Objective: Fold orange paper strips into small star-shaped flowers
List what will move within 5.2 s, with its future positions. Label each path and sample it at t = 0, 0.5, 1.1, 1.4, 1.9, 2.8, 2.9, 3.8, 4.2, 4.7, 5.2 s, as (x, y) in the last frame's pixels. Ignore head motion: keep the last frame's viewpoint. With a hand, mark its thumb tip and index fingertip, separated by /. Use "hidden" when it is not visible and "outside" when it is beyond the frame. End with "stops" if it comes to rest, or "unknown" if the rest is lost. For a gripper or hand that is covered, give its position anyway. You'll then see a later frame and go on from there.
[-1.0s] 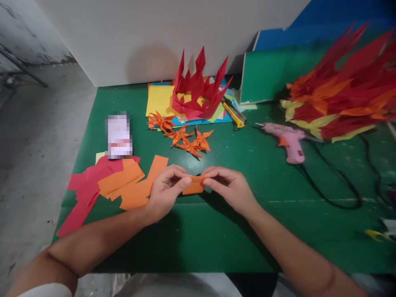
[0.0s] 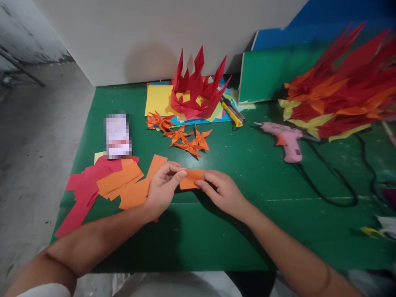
folded orange paper strip: (191, 179) (190, 177) (196, 168) stops
left hand: (187, 170)/(184, 174) (184, 167)/(181, 171) (187, 174)/(182, 168) (188, 177)/(187, 169) (183, 174)/(184, 172) (192, 178)/(192, 180) (192, 178)/(190, 181) (189, 176)/(187, 179) (189, 175)/(187, 178) (188, 177)/(185, 180) (184, 182)/(185, 183)
right hand: (196, 180)/(207, 191) (197, 182)/(204, 194) (204, 176)/(208, 164) (204, 174)/(207, 172) (206, 177)/(205, 182) (205, 180)/(202, 183) (204, 179)/(203, 183) (204, 175)/(206, 177) (202, 175)/(206, 177) (202, 175)/(199, 179) (204, 180)/(199, 181)

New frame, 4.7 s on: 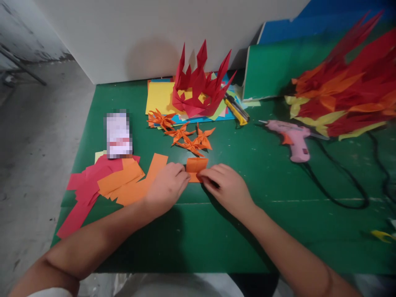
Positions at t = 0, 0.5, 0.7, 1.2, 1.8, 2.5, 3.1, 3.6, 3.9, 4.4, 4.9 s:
folded orange paper strip: (196, 169) (196, 170) (196, 169) (196, 169) (197, 173) (202, 182) (204, 177) (203, 178) (201, 179) stops
left hand: (190, 177)/(187, 180) (185, 182)/(187, 183) (189, 184)/(192, 181) (189, 188)/(194, 184) (183, 183)/(181, 190) (185, 184)/(195, 191) (188, 190)/(205, 188) (190, 190)/(203, 186) (196, 186)/(196, 167) (189, 180)/(194, 183) (194, 188)/(194, 187)
right hand: (204, 175)/(200, 180) (207, 181)/(200, 181) (206, 182)/(199, 180) (207, 185)/(199, 183) (213, 184)/(204, 186) (208, 184)/(202, 183) (210, 177)/(207, 158) (207, 180)/(201, 161) (210, 179)/(199, 165) (210, 182)/(205, 186) (211, 188)/(204, 190)

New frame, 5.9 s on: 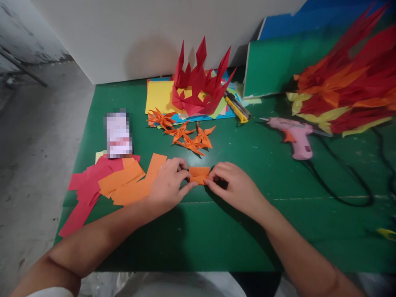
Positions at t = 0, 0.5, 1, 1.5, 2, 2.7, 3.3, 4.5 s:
left hand: (197, 182)/(189, 181) (194, 177)/(185, 183) (193, 178)/(185, 182) (196, 177)/(198, 178) (196, 178)/(194, 183) (194, 178)/(193, 186) (194, 178)/(195, 185) (192, 172)/(185, 164)
right hand: (206, 178)/(213, 185) (206, 176)/(213, 184) (205, 175)/(213, 184) (205, 175)/(214, 184) (204, 175)/(214, 184) (196, 179)/(208, 189) (208, 174)/(223, 183) (209, 172)/(207, 166)

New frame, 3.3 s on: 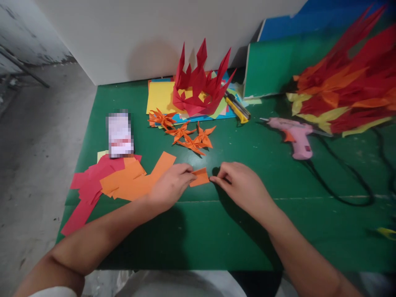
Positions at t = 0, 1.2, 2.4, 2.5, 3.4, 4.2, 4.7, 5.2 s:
folded orange paper strip: (199, 177) (198, 169) (200, 180) (202, 181) (195, 177) (197, 181) (199, 182) (199, 183)
left hand: (194, 177)/(195, 184) (192, 171)/(186, 163) (203, 190)/(195, 173) (200, 187)/(196, 181) (190, 173)/(185, 160) (192, 176)/(190, 166) (193, 177)/(196, 171) (194, 178)/(198, 174)
right hand: (209, 174)/(223, 182) (210, 172)/(208, 165) (211, 177)/(203, 176) (214, 177)/(204, 176) (209, 178)/(199, 176) (202, 175)/(205, 175) stops

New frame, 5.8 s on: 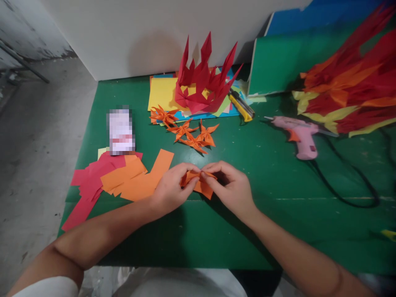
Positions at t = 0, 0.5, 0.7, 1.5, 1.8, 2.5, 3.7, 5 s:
folded orange paper strip: (200, 182) (199, 182) (198, 181) (196, 179) (190, 171) (190, 169) (192, 169) (194, 171)
left hand: (195, 177)/(199, 173) (193, 177)/(195, 173) (193, 177)/(192, 171) (191, 175)/(187, 168) (186, 166)/(179, 161) (188, 162)/(177, 159) (196, 172)/(183, 157) (194, 173)/(182, 157)
right hand: (203, 174)/(206, 177) (202, 175)/(205, 177) (202, 176)/(203, 175) (203, 178)/(208, 166) (200, 180)/(200, 172) (204, 178)/(200, 177) (200, 181)/(197, 182) (203, 179)/(202, 181)

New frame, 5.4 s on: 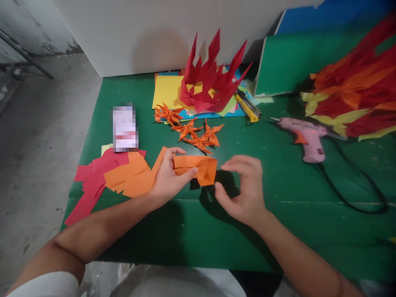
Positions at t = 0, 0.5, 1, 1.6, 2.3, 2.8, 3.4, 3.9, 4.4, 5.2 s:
folded orange paper strip: (196, 168) (195, 169) (198, 173) (198, 184) (204, 186) (207, 186) (207, 187) (207, 190) (208, 193) (208, 195)
left hand: (199, 168)/(183, 155) (200, 168)/(182, 156) (207, 175)/(192, 161) (207, 172)/(198, 174) (206, 172)/(198, 177) (207, 177)/(203, 172) (205, 176)/(200, 177) stops
right hand: (217, 178)/(217, 168) (211, 173)/(205, 176) (207, 174)/(213, 181) (209, 177)/(215, 185) (213, 170)/(211, 173) (218, 168)/(215, 171) (213, 171)/(217, 175) (209, 175)/(213, 180) stops

